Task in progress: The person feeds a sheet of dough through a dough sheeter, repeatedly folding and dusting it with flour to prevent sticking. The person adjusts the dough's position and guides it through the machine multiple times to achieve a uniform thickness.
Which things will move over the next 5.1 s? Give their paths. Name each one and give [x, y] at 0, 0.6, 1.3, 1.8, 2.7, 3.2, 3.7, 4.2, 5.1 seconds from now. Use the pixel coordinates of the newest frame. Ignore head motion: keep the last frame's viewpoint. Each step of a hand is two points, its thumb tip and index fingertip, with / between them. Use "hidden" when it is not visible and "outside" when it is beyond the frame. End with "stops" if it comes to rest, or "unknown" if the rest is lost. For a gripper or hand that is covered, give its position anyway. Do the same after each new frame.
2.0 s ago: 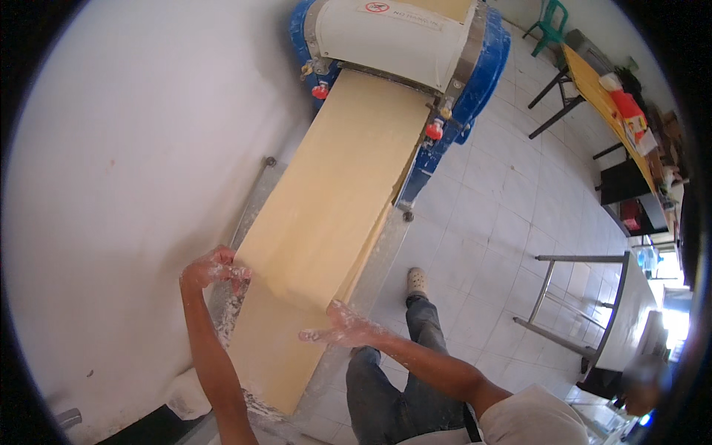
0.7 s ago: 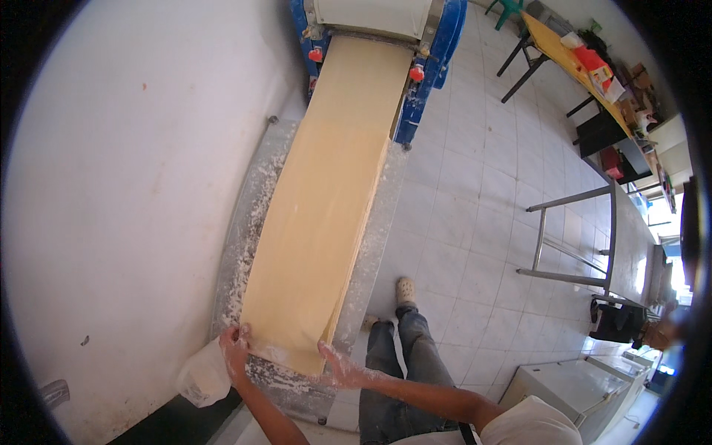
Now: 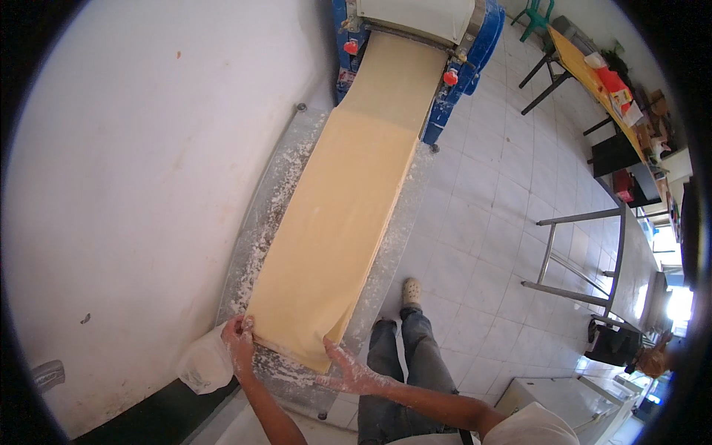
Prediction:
long yellow dough sheet: [339, 206] [335, 221] [340, 234] [346, 235] [360, 218] [346, 221] stops
left hand: [251, 318]/[247, 320] [261, 336]/[246, 328] [256, 329]/[251, 332] [253, 333]/[250, 334] [306, 330]/[283, 319] [323, 336]/[288, 322] [301, 324]/[267, 323] [299, 318]/[268, 315] [278, 359]/[258, 351]
right hand: [318, 380]/[325, 339] [324, 390]/[317, 365] [333, 393]/[321, 364] [335, 390]/[324, 359] [235, 369]/[226, 363] [221, 353]/[214, 343] [297, 234]/[288, 203] [329, 191]/[335, 154] [280, 301]/[272, 272]

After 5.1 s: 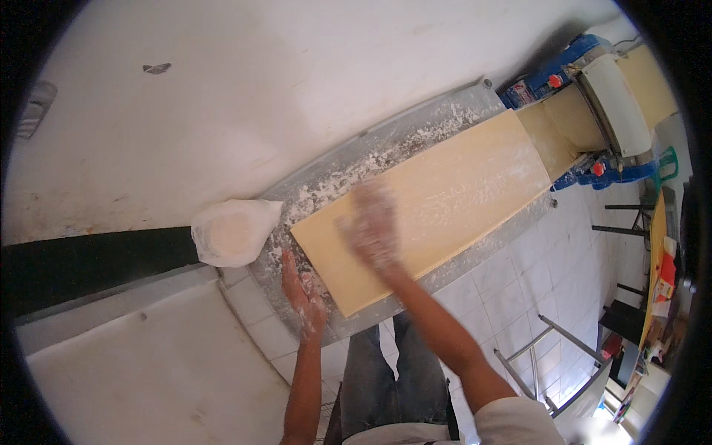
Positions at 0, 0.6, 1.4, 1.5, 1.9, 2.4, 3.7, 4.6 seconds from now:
long yellow dough sheet: [428, 206] [428, 206] [428, 206] [428, 206] [428, 206] [428, 206] [608, 66] [632, 87]
left hand: [311, 274]/[291, 253] [340, 239]/[318, 209] [462, 209]/[440, 177] [512, 188]/[491, 156] [648, 130]/[638, 99] [642, 129]/[630, 103] [618, 87]/[593, 74] [580, 151]/[570, 149]
right hand: [345, 220]/[361, 188] [450, 199]/[484, 186] [555, 153]/[566, 135] [580, 134]/[586, 115] unknown

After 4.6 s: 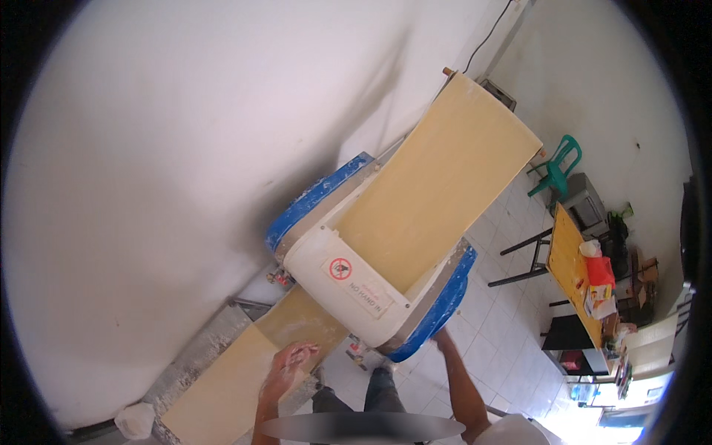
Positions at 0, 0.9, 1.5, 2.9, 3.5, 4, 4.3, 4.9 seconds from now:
long yellow dough sheet: [428, 184] [294, 335] [286, 343] [246, 390] [235, 400] [236, 401] [234, 405] [233, 395]
left hand: [308, 353]/[311, 343] [299, 309]/[302, 301] [238, 336]/[238, 333] [168, 396]/[170, 391] [167, 418]/[165, 413] [161, 425]/[154, 420] [161, 430]/[153, 428] [159, 435]/[154, 437]
right hand: [424, 326]/[422, 322] [328, 342]/[328, 334] [282, 381]/[280, 365] [193, 438]/[205, 424] outside/[191, 441] outside outside outside

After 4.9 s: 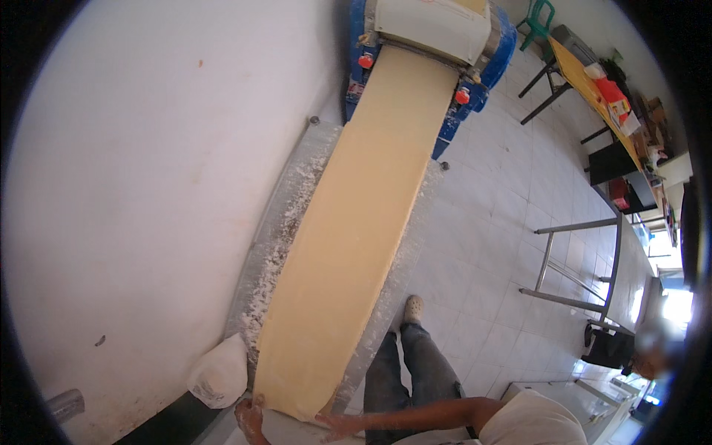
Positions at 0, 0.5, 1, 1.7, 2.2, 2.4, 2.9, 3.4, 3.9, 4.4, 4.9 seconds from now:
long yellow dough sheet: [350, 234] [350, 239] [344, 252] [359, 233] [357, 240] [357, 242] [355, 251] [354, 248] [351, 245] [358, 236] [358, 232]
left hand: [261, 396]/[254, 404] [260, 400]/[252, 405] [267, 404]/[269, 410] [286, 385]/[280, 390] [291, 374]/[283, 380] [290, 369]/[285, 373] [270, 364]/[273, 367] [272, 357]/[277, 361] [270, 359]/[273, 363] [272, 365]/[269, 367] [271, 365]/[269, 368]
right hand: [316, 443]/[307, 417] [417, 238]/[412, 236] [425, 140]/[415, 135] [427, 124]/[421, 117] [425, 96]/[432, 80] [426, 105]/[425, 91] outside [353, 17]/[349, 10] [356, 20]/[353, 8] [429, 152]/[431, 152] [420, 137]/[413, 131]

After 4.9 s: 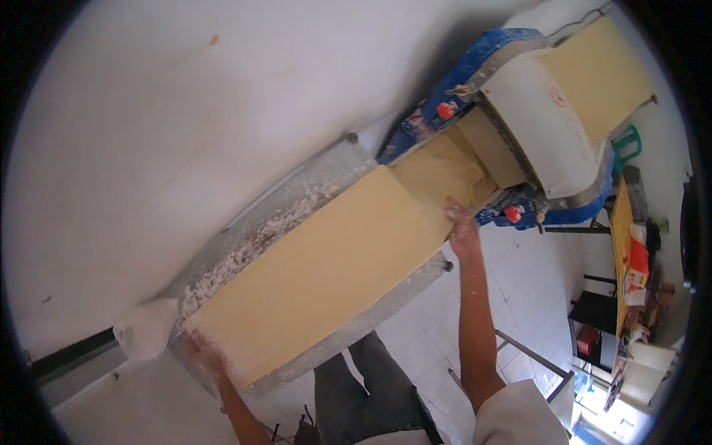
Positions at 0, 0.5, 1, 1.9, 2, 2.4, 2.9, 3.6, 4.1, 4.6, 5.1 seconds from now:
long yellow dough sheet: [332, 269] [329, 273] [323, 273] [315, 277] [316, 279] [319, 278] [314, 282] [325, 277] [331, 270] stops
small torn dough strip: hidden hidden hidden hidden [324, 207] [309, 206] [324, 173] hidden hidden hidden hidden
left hand: [195, 334]/[193, 333] [202, 334]/[200, 337] [197, 336]/[196, 337] [201, 331]/[201, 335] [200, 331]/[200, 336] [200, 331]/[200, 334] [202, 332]/[201, 334] [234, 362]/[224, 358] [240, 380]/[233, 373] stops
right hand: [447, 211]/[445, 199] [451, 214]/[453, 200] [337, 222]/[329, 206] [332, 215]/[325, 208] [333, 211]/[326, 205] [313, 191]/[307, 188] [335, 166]/[332, 154] [329, 384]/[327, 372] [453, 240]/[457, 237] [447, 231]/[446, 225] [454, 222]/[453, 213]

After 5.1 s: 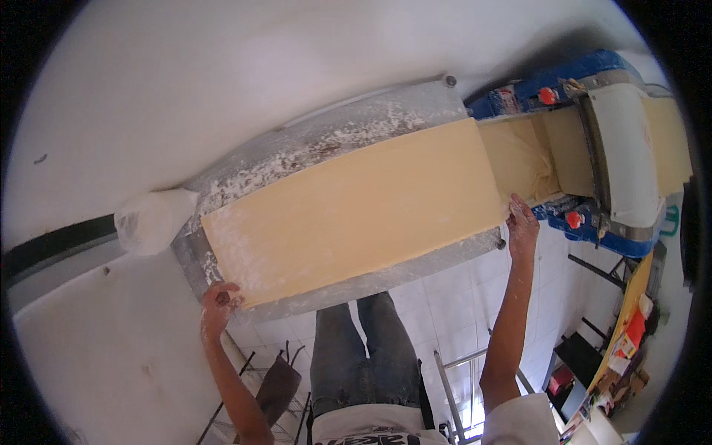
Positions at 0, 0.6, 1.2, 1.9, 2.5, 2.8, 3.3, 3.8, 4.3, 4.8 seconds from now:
left hand: [241, 300]/[236, 292] [242, 285]/[236, 279] [255, 235]/[230, 211] [256, 254]/[243, 222] [243, 256]/[230, 224] [239, 265]/[222, 232] [265, 257]/[240, 226] [347, 243]/[325, 204] [415, 201]/[404, 157] [523, 165]/[527, 128]
right hand: [512, 205]/[512, 197] [410, 221]/[410, 203] [231, 243]/[225, 228] [172, 228]/[172, 214] [394, 186]/[428, 167] [260, 225]/[272, 194] [464, 166]/[499, 163] [440, 171]/[464, 140] [471, 178]/[490, 154] [523, 193]/[542, 191]

